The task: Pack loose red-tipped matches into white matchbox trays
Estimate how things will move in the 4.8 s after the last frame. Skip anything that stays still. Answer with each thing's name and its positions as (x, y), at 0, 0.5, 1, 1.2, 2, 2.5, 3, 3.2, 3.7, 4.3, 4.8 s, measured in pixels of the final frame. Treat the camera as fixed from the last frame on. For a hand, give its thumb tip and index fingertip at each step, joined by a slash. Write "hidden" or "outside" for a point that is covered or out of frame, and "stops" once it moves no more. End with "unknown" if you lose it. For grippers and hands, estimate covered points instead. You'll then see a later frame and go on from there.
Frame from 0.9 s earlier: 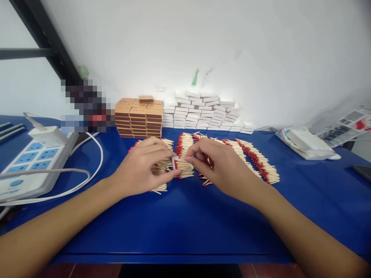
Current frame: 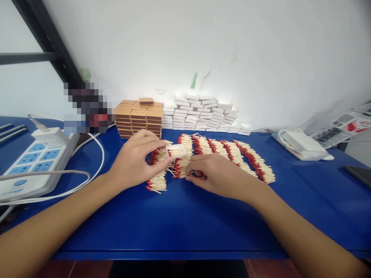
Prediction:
white matchbox tray: (176, 151) (177, 154) (183, 164) (181, 161) (177, 154) (182, 165) (174, 147) (175, 148) (176, 150) stops
left hand: (172, 158)/(171, 147) (173, 161)/(172, 149) (180, 172)/(178, 159) (178, 168)/(177, 156) (174, 161)/(171, 148) (179, 175)/(178, 159) (172, 155)/(168, 146) (172, 155)/(169, 146) (172, 158)/(171, 146) stops
right hand: (192, 175)/(191, 181) (193, 176)/(194, 182) (188, 161)/(188, 165) (189, 161)/(188, 164) (189, 170)/(191, 174) (188, 165)/(188, 169) (190, 167)/(189, 172) (190, 177)/(185, 182) (188, 177)/(185, 183) (190, 176)/(189, 183) (195, 178)/(199, 183)

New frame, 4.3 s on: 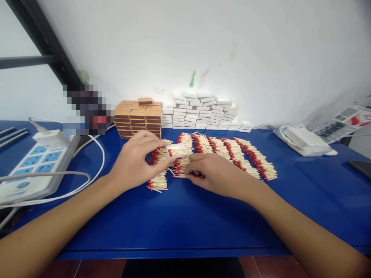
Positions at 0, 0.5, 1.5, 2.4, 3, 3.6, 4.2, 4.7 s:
white matchbox tray: (176, 151) (176, 151) (177, 152) (182, 164) (180, 157) (175, 151) (177, 153) (177, 154)
small bunch of red-tipped matches: (180, 178) (181, 180) (179, 180) (182, 160) hidden hidden hidden hidden
left hand: (173, 158)/(170, 147) (173, 158)/(170, 146) (172, 159)/(170, 147) (180, 174)/(178, 159) (177, 166)/(176, 154) (172, 157)/(169, 147) (175, 159)/(171, 148) (175, 161)/(172, 148)
right hand: (190, 174)/(189, 182) (196, 177)/(199, 182) (186, 180)/(188, 183) (191, 161)/(193, 166) (190, 162)/(190, 166) (198, 179)/(199, 183) (198, 183)/(200, 185) (199, 182)/(198, 186)

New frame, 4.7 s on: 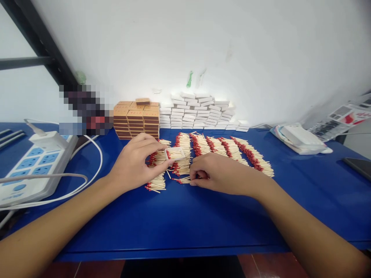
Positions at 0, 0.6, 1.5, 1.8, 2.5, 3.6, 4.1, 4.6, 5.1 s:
white matchbox tray: (175, 154) (175, 155) (176, 156) (176, 158) (177, 158) (180, 165) (180, 161) (180, 163) (176, 154)
small bunch of red-tipped matches: (185, 181) (185, 181) (184, 181) (186, 179) (184, 179) (181, 164) hidden hidden hidden
left hand: (173, 161)/(170, 148) (173, 162)/(169, 152) (173, 164)/(169, 153) (175, 165)/(171, 155) (174, 165)/(172, 155) (178, 174)/(178, 160) (178, 172)/(176, 157) (178, 173)/(177, 158) (173, 160)/(170, 149)
right hand: (198, 181)/(196, 186) (201, 179)/(202, 185) (197, 183)/(196, 188) (194, 177)/(197, 180) (196, 176)/(193, 181) (191, 166)/(190, 169) (195, 162)/(195, 165) (192, 165)/(192, 169) (194, 184)/(195, 183)

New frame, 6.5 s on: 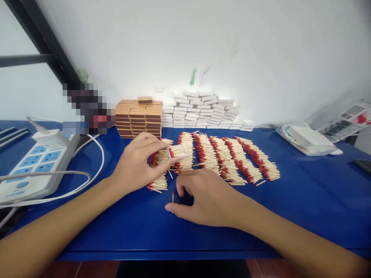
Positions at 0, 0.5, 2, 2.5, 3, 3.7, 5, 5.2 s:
right hand: (170, 205)/(186, 198) (187, 181)/(190, 186) (191, 158)/(193, 162) (193, 175)/(192, 178) (192, 175)/(190, 179) (194, 175)/(195, 182) (198, 180)/(200, 184) (196, 173)/(199, 178)

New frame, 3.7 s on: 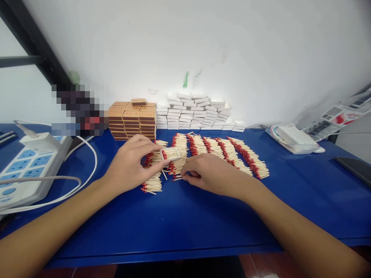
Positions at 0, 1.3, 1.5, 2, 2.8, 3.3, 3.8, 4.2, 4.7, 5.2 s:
white matchbox tray: (170, 154) (171, 154) (172, 154) (177, 165) (172, 153) stops
small bunch of red-tipped matches: (179, 178) (180, 181) (181, 174) (178, 163) hidden hidden hidden hidden hidden hidden
left hand: (168, 160)/(164, 150) (169, 161)/(165, 150) (169, 161)/(165, 150) (174, 173)/(173, 160) (169, 162)/(166, 150) stops
right hand: (188, 176)/(189, 183) (192, 180)/(194, 184) (190, 173)/(193, 178) (186, 165)/(188, 169) (188, 167)/(189, 172) (189, 176)/(187, 179) (191, 177)/(188, 181) (192, 175)/(186, 180) (194, 179)/(189, 184) (193, 177)/(187, 181)

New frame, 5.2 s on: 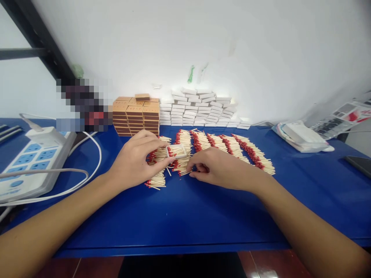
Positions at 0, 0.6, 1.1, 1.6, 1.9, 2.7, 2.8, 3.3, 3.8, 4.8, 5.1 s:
white matchbox tray: (176, 151) (177, 152) (184, 165) (182, 162) (182, 163) (183, 165) (181, 158) (177, 151) (177, 152) (179, 159) (175, 148)
small bunch of red-tipped matches: (185, 174) (185, 180) (183, 161) (182, 162) hidden hidden hidden hidden hidden hidden hidden
small bunch of red-tipped matches: hidden hidden hidden hidden hidden hidden hidden (183, 171) (183, 175) (180, 160) hidden
left hand: (173, 158)/(171, 146) (174, 160)/(171, 150) (180, 174)/(179, 159) (180, 173)/(178, 157) (180, 173)/(178, 157) (181, 174)/(181, 159) (179, 169)/(179, 155) (173, 158)/(171, 146) (174, 159)/(172, 148) (178, 168)/(176, 155) (173, 156)/(168, 145)
right hand: (196, 174)/(190, 178) (197, 177)/(197, 182) (193, 162)/(192, 166) (189, 164)/(190, 167) (188, 165)/(191, 169) (187, 163)/(187, 167) (189, 158)/(190, 162) (193, 168)/(193, 175) (195, 173)/(194, 177) (189, 162)/(187, 165) (195, 152)/(195, 157)

